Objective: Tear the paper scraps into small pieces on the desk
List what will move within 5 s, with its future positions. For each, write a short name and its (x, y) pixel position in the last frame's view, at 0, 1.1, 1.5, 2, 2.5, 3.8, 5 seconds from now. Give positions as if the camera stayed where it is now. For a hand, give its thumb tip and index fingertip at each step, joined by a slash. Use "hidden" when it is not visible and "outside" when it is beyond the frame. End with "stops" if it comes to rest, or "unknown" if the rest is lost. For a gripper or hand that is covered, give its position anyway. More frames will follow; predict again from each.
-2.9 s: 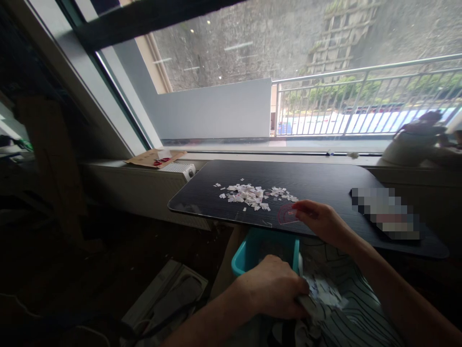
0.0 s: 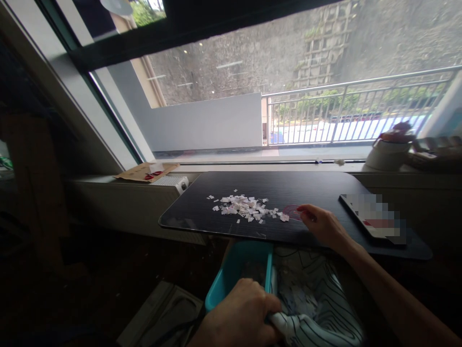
pink transparent protractor: (292, 212) (291, 214) (301, 218) (300, 223) (313, 215) (300, 219) (299, 212)
left hand: (277, 334)/(271, 328) (282, 338)/(271, 329) (281, 336)/(272, 329) (278, 331)/(268, 324) (279, 329)/(269, 327) (280, 323)/(273, 321) (278, 323)/(269, 321)
right hand: (303, 214)/(298, 211) (304, 216)/(298, 212) (312, 221)/(305, 217) (314, 225)/(307, 221) (321, 217)/(317, 212) (311, 223)/(304, 217) (306, 212)/(301, 208)

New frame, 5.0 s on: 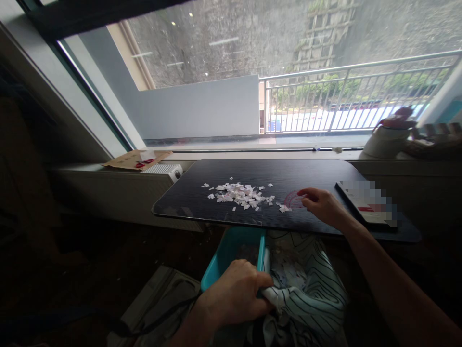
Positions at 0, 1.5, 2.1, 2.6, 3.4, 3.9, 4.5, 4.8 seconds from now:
pink transparent protractor: (295, 200) (293, 201) (283, 201) (289, 200) (284, 204) (277, 178) (289, 183) (276, 180)
right hand: (302, 199)/(296, 195) (303, 202)/(296, 197) (290, 201)/(284, 197) (297, 200)/(292, 195) (295, 205)/(287, 200) (283, 177)/(278, 173) (300, 184)/(294, 180) (284, 180)/(277, 178)

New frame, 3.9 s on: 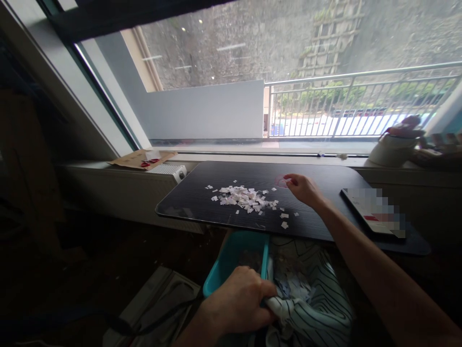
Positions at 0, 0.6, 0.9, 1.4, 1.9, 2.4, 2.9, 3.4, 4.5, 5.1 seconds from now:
pink transparent protractor: (282, 182) (294, 188) (281, 185) (317, 228) (321, 231) (295, 217) (306, 209) (327, 217) stops
teal plastic bin: (239, 258) (242, 258) (239, 257) (248, 258) (249, 257) (244, 257) stops
striped cloth: (309, 292) (315, 291) (308, 290) (326, 296) (324, 296) (319, 294) (319, 294) (317, 294) (314, 290) (314, 291)
left hand: (276, 314)/(265, 312) (279, 315)/(270, 309) (274, 312)/(264, 308) (288, 318)/(279, 312) (288, 317)/(278, 311) (282, 315)/(274, 309) stops
right hand: (288, 182)/(283, 178) (305, 190)/(299, 185) (289, 185)/(282, 182) (331, 230)/(324, 222) (335, 237)/(327, 228) (305, 220)/(298, 213) (315, 212)/(311, 203) (286, 221)/(286, 219) (289, 214)/(290, 217) (291, 218)/(290, 220)

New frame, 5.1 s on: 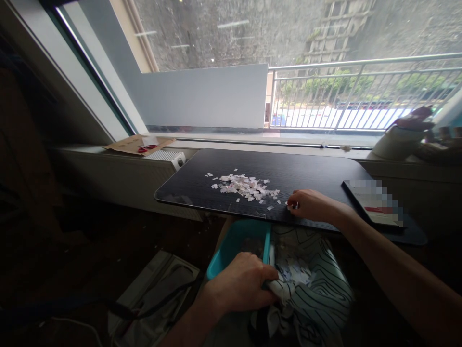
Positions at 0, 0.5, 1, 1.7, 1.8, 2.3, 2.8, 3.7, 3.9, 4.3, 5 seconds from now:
pink transparent protractor: (327, 207) (327, 207) (327, 207) (304, 203) (304, 203) (307, 203) (310, 205) (299, 200) (314, 205) (313, 202) (284, 194)
right hand: (291, 207)/(289, 209) (291, 203)/(290, 206) (293, 197)/(290, 195) (293, 195)/(289, 193) (293, 195)/(289, 194) (294, 189)/(292, 195) (299, 197)/(293, 194) (287, 194)/(282, 194) (311, 195)/(307, 192) (321, 206)/(320, 198) (289, 201)/(277, 190)

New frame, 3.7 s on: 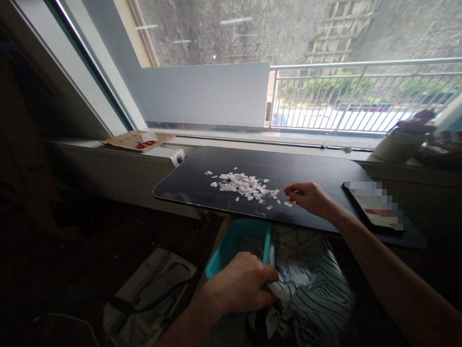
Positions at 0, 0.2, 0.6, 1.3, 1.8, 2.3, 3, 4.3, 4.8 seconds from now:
pink transparent protractor: (300, 200) (316, 206) (314, 203) (285, 194) (298, 197) (285, 196) (288, 196) (294, 205) (290, 209)
teal plastic bin: (241, 245) (241, 245) (243, 243) (240, 244) (236, 245) (234, 247) (240, 247) (233, 253) (233, 250)
striped cloth: (311, 277) (312, 278) (314, 280) (308, 280) (300, 278) (303, 280) (307, 285) (302, 281) (299, 284)
left hand: (276, 298)/(269, 292) (276, 299)/(269, 294) (275, 300)/(269, 296) (270, 297)/(264, 296) (265, 299)/(260, 298) (264, 305)/(261, 303) (269, 299)/(270, 293) (265, 293)/(261, 291) (264, 292)/(261, 286)
right hand: (289, 193)/(284, 194) (313, 196)/(308, 192) (322, 207)/(322, 199) (291, 201)/(278, 190) (305, 202)/(302, 194) (294, 197)/(292, 192) (299, 198)/(295, 190) (306, 201)/(300, 195) (301, 205)/(295, 198)

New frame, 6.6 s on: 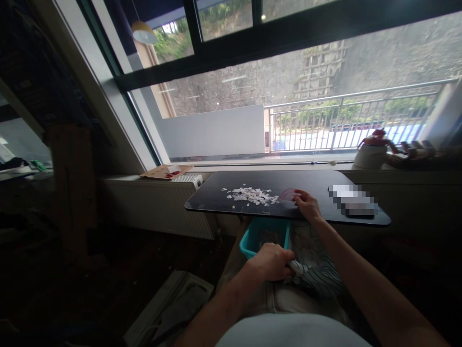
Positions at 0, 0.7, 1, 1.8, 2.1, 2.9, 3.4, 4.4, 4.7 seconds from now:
pink transparent protractor: (287, 196) (282, 199) (280, 199) (277, 200) (278, 201) (284, 199) (279, 206) (284, 207) (278, 207)
right hand: (294, 195)/(293, 191) (288, 199)/(285, 194) (286, 199)/(283, 196) (284, 199)/(281, 195) (283, 201)/(280, 197) (290, 200)/(287, 196) (285, 203)/(283, 200) stops

